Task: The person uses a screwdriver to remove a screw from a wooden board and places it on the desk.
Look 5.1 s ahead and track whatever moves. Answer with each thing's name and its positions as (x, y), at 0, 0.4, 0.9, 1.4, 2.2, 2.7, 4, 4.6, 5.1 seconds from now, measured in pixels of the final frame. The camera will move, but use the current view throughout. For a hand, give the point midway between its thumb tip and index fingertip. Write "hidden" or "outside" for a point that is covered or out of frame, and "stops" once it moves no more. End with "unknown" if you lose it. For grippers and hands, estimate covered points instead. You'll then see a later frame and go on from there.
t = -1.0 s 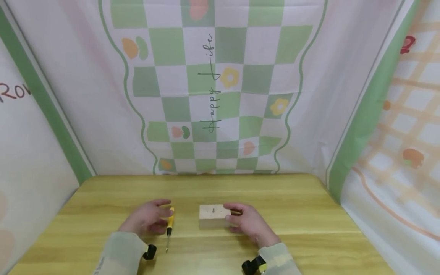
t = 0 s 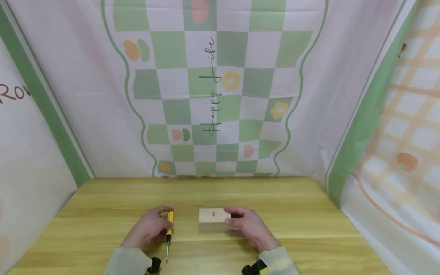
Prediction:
yellow-handled screwdriver: (169, 232) (168, 220) (173, 199) (194, 197) (204, 200) (207, 201) (209, 202) stops
left hand: (182, 218) (177, 204) (177, 186) (199, 186) (211, 189) (217, 192) (220, 192) (220, 193) (224, 194)

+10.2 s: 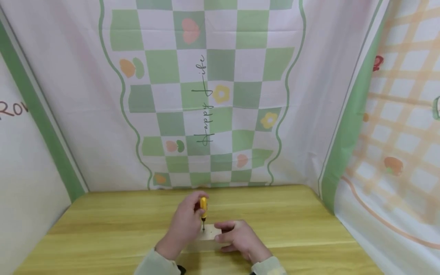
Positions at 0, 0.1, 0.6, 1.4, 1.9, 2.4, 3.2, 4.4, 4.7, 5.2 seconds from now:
small wooden block: (206, 237) (208, 237) (216, 235) (205, 237) stops

